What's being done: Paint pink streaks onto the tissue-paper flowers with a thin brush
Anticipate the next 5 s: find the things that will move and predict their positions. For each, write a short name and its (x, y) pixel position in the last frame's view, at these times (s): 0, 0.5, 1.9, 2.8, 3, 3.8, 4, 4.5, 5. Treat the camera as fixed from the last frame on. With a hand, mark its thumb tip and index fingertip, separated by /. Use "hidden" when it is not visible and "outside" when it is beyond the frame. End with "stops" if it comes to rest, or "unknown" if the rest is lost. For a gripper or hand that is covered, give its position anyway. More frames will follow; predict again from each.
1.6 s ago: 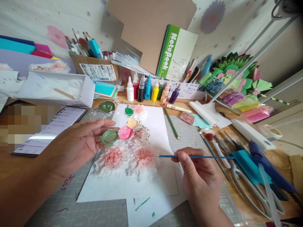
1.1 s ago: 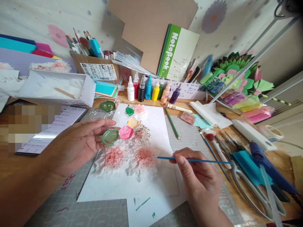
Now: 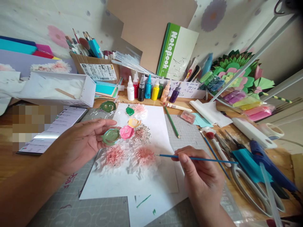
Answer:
thin blue paintbrush: (195, 158) (201, 150) (193, 152) (191, 150) (192, 149) (195, 151) (192, 151) (191, 152) (189, 151)
right hand: (178, 155)/(178, 161) (188, 146)/(188, 147) (183, 149)/(180, 156) (180, 147)/(178, 153) (181, 146)/(179, 153) (184, 147)/(181, 153) (182, 147)/(179, 155) (180, 149)/(178, 155) (178, 148)/(176, 155)

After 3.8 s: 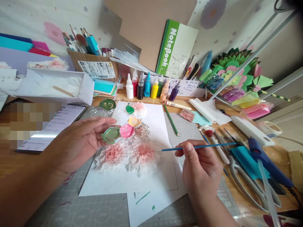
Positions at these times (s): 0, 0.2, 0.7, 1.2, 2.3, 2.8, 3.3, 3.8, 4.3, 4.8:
clear flower-shaped paint palette: (116, 120) (115, 120) (116, 120) (116, 120) (116, 120) (116, 120) (115, 120) (116, 120) (115, 121) (119, 128)
thin blue paintbrush: (194, 148) (191, 148) (190, 149) (187, 148) (187, 146) (186, 147) (187, 147) (185, 148) (184, 149) (174, 150)
left hand: (108, 122)/(111, 120) (109, 121)/(112, 120) (110, 121)/(113, 120) (109, 121)/(113, 120) (109, 121)/(114, 121) (107, 119)/(114, 122) (108, 119)/(114, 122) (108, 119)/(114, 121) (108, 119)/(114, 122) (115, 125)/(119, 128)
right hand: (182, 144)/(179, 150) (180, 144)/(178, 152) (179, 146)/(176, 152) (177, 146)/(175, 152) (177, 143)/(175, 149) (175, 144)/(174, 151) (178, 143)/(176, 150) (173, 145)/(172, 152) (176, 146)/(173, 151) (160, 147)/(158, 147)

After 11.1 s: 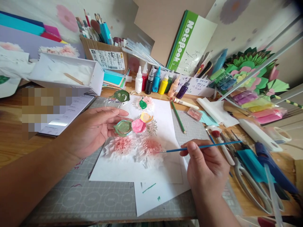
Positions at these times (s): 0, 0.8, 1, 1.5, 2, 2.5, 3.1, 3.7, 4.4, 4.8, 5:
clear flower-shaped paint palette: (129, 112) (128, 113) (128, 113) (128, 113) (128, 113) (129, 113) (134, 121) (119, 102) (123, 107) stops
thin blue paintbrush: (199, 147) (200, 149) (201, 149) (201, 146) (199, 145) (200, 145) (198, 154) (207, 152) (197, 151) (195, 151) (198, 151)
left hand: (122, 112)/(127, 114) (123, 112)/(126, 113) (122, 111)/(126, 113) (122, 112)/(126, 112) (123, 112)/(126, 113) (122, 112)/(126, 114) (133, 119)/(134, 123) (111, 103)/(117, 104) (114, 106)/(120, 107) stops
right hand: (189, 142)/(186, 150) (193, 144)/(187, 151) (194, 143)/(188, 151) (197, 140)/(193, 148) (196, 140)/(191, 147) (195, 139)/(191, 145) (178, 150)/(177, 150) (202, 147)/(197, 152) (192, 147)/(189, 150) stops

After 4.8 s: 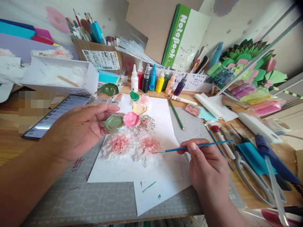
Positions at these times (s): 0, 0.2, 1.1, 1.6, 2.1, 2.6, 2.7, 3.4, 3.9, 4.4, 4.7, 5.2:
thin blue paintbrush: (194, 147) (197, 147) (195, 148) (193, 148) (193, 149) (197, 153) (196, 152) (193, 148) (191, 146) (191, 144) (190, 142) (194, 145)
right hand: (191, 143)/(186, 147) (191, 143)/(187, 147) (189, 145)/(187, 148) (190, 144)/(186, 147) (190, 146)/(184, 148) (192, 150)/(187, 154) (194, 148)/(189, 153) (187, 145)/(182, 150) (187, 141)/(183, 148) (186, 140)/(183, 145) (186, 140)/(184, 145) (193, 136)/(191, 143)

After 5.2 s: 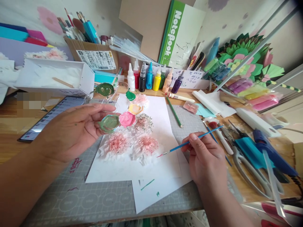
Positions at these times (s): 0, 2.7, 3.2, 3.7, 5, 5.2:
clear flower-shaped paint palette: (115, 107) hidden hidden hidden (123, 119) (120, 112)
thin blue paintbrush: (190, 142) (188, 141) (184, 140) (186, 139) (205, 138) (201, 144)
right hand: (189, 133)/(188, 140) (184, 131)/(184, 146) (181, 132)/(182, 148) (186, 131)/(187, 144) (195, 132)/(193, 136) (201, 137)/(200, 143)

